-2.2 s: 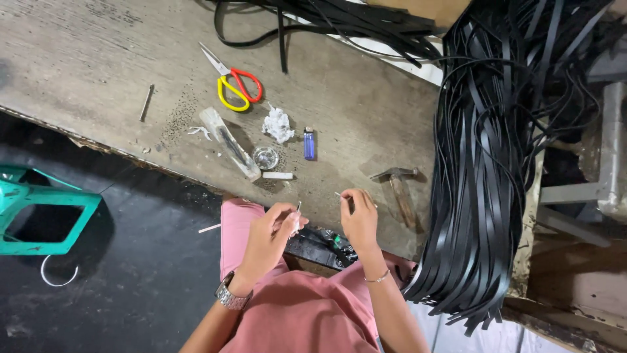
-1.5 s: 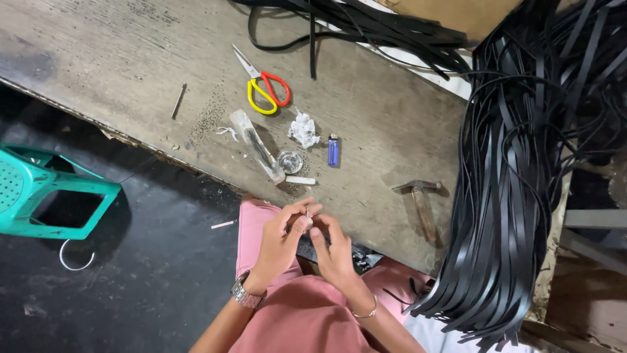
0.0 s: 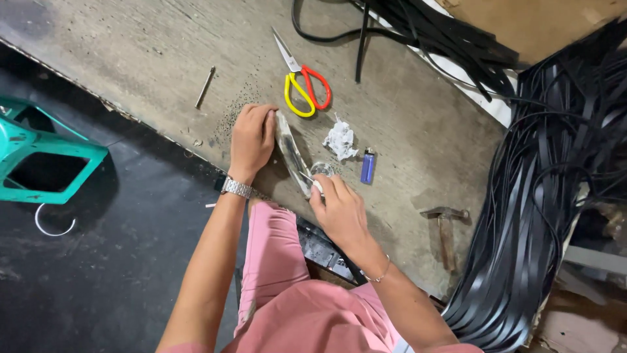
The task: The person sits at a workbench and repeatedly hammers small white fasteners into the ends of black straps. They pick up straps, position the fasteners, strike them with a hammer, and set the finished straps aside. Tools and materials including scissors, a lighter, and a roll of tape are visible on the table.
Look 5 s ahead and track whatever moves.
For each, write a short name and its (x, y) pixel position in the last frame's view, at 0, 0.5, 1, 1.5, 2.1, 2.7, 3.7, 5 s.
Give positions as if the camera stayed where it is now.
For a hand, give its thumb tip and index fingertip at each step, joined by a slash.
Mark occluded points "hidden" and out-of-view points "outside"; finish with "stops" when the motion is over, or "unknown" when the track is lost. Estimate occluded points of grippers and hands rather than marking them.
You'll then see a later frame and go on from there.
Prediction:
metal punch wrapped in white cloth: (316, 184) (309, 183) (313, 187) (350, 192) (340, 178) (339, 179) (352, 183) (336, 163)
right hand: (312, 189)/(314, 179) (308, 188)/(306, 178) (308, 191)/(309, 178) (344, 196)/(343, 187) (333, 181)/(334, 173) (332, 182)/(333, 174) (355, 178)/(348, 178) (332, 165)/(336, 154)

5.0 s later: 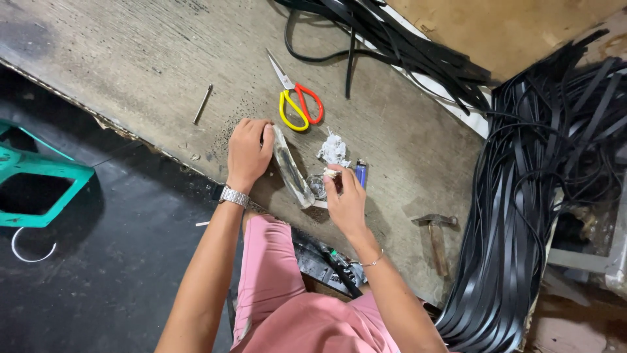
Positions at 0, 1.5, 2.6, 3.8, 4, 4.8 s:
metal punch wrapped in white cloth: (330, 174) (331, 182) (347, 163) (357, 161) (383, 176) (419, 275)
left hand: (268, 125)/(272, 126) (267, 126)/(272, 127) (268, 127)/(270, 127) (267, 124)/(273, 127) (257, 119)/(267, 118) (393, 289)/(414, 266)
right hand: (327, 176)/(330, 165) (327, 185)/(329, 176) (344, 166)/(348, 158) (353, 164)/(354, 155) (384, 179)/(385, 173) (416, 281)/(423, 259)

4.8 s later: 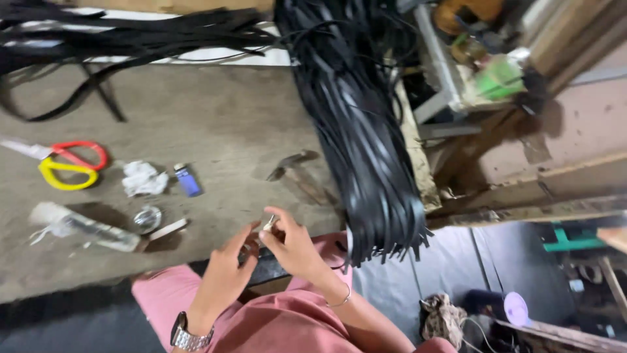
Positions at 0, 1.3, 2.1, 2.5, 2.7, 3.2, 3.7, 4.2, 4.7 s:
metal punch wrapped in white cloth: (267, 226) (258, 229) (232, 249) (240, 237) (232, 238) (230, 241) (231, 241) (207, 236) (221, 201)
single black strap: hidden hidden (228, 119) (213, 143) (215, 142) (215, 142) (213, 144) (224, 141) (226, 144)
small white cigarette-like stick: hidden (392, 229) (315, 207) (269, 194) (278, 198) (282, 195) (251, 184) (275, 202) (285, 200)
left hand: (252, 255)/(260, 222) (258, 236)/(267, 229) (244, 244)/(240, 249) (249, 241)/(245, 244) (242, 241)/(239, 243) (241, 245)/(238, 248) (237, 247)/(236, 248) (214, 240)/(214, 229) (226, 205)/(224, 191)
right hand: (263, 234)/(265, 209) (358, 217)/(360, 217) (230, 143)/(222, 143) (239, 223)/(231, 210) (248, 214)/(241, 201) (246, 209)/(255, 209) (219, 204)/(217, 201) (233, 241)/(230, 204) (244, 234)/(240, 204)

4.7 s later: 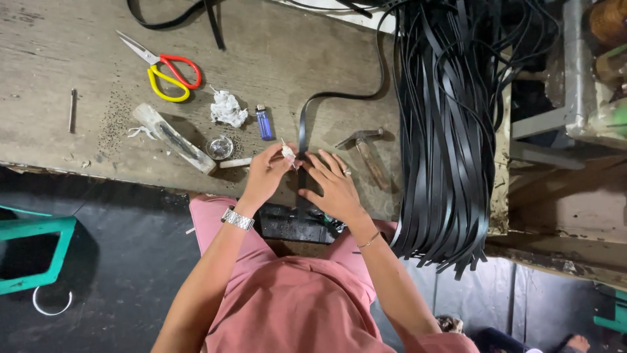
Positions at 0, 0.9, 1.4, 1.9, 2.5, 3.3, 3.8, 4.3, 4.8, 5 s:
metal punch wrapped in white cloth: (288, 153) (294, 155) (294, 155) (296, 159) (305, 165) (307, 169) (305, 166) (295, 155) (298, 158) (299, 158)
wooden-handled hammer: (368, 155) (368, 155) (368, 155) (368, 155) (368, 149) (341, 166) (375, 155) stops
small white cigarette-like stick: (348, 174) (348, 172) (348, 173) (347, 174) hidden hidden (361, 172) (352, 175) stops
left hand: (292, 159)/(293, 145) (298, 158)/(297, 148) (297, 159)/(297, 150) (301, 161)/(299, 152) (303, 171)/(308, 157) (302, 174)/(310, 162) (302, 172)/(307, 157) (293, 157)/(295, 145) (300, 160)/(303, 151) (301, 162)/(304, 153)
right hand: (298, 192)/(303, 162) (294, 195)/(304, 161) (294, 196)/(304, 161) (293, 197)/(306, 161) (362, 160)/(374, 159) (339, 182)/(348, 170) (320, 175)/(318, 156) (298, 188)/(305, 162) stops

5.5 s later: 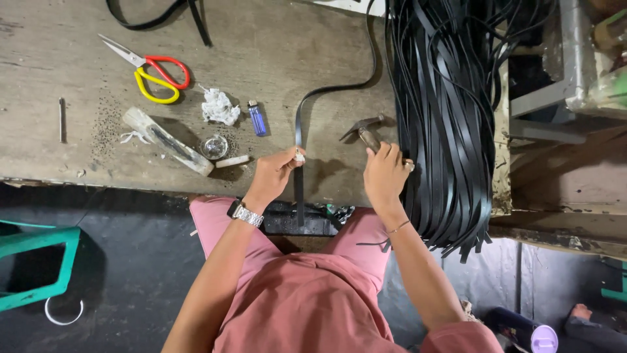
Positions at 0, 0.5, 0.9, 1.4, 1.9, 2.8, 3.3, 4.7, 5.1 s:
metal punch wrapped in white cloth: (300, 157) (301, 161) (302, 160) (298, 158) (290, 148) (299, 153) (304, 157) (289, 146) (294, 150)
wooden-handled hammer: (373, 143) (332, 160) (350, 144) (364, 139) (364, 139) (364, 139) (340, 162) (371, 142) (371, 142)
small white cigarette-like stick: (409, 164) (387, 162) (369, 161) (345, 159) (347, 167) (387, 169) hidden (354, 170) (354, 171)
left hand: (300, 160)/(304, 152) (297, 164)/(305, 151) (297, 164)/(303, 151) (299, 161)/(299, 147) (290, 151)/(286, 137) (301, 158)/(304, 148) (298, 162)/(304, 147) (290, 149)/(291, 137) (293, 154)/(292, 140)
right hand: (368, 151)/(383, 145) (328, 175)/(336, 166) (347, 160)/(356, 148) (295, 176)/(296, 149) (295, 183)/(301, 157) (337, 152)/(350, 139) (336, 175)/(345, 177) (299, 183)/(306, 164) (298, 182)/(305, 161)

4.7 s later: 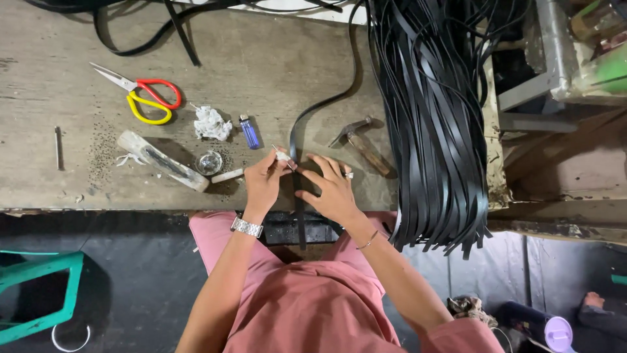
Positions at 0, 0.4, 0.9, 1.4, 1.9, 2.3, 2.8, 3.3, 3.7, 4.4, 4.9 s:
metal punch wrapped in white cloth: (283, 157) (287, 160) (293, 163) (297, 168) (298, 169) (297, 169) (278, 155) (288, 161) (289, 161) (298, 167) (297, 167)
wooden-handled hammer: (363, 147) (363, 147) (363, 147) (337, 161) (324, 167) (360, 148) (362, 148) (362, 148) (362, 148) (355, 149) (345, 171)
small white cigarette-like stick: (349, 176) (349, 176) (362, 174) (373, 172) (384, 170) (392, 168) (346, 175) (346, 174) (346, 174) hidden hidden
left hand: (284, 160)/(284, 148) (287, 164)/(286, 151) (292, 167)/(293, 157) (290, 173)/(298, 159) (290, 176)/(300, 163) (292, 173)/(299, 159) (277, 157)/(280, 147) (286, 164)/(288, 154) (287, 165)/(291, 154) (293, 172)/(298, 155) (292, 170)/(298, 160)
right hand: (295, 192)/(301, 173) (294, 191)/(299, 171) (311, 177)/(316, 162) (342, 174)/(346, 166) (327, 181)/(331, 170) (349, 158)/(356, 141) (295, 191)/(299, 168) (294, 192)/(300, 169) (294, 194)/(300, 170) (348, 159)/(359, 151) (339, 184)/(348, 169)

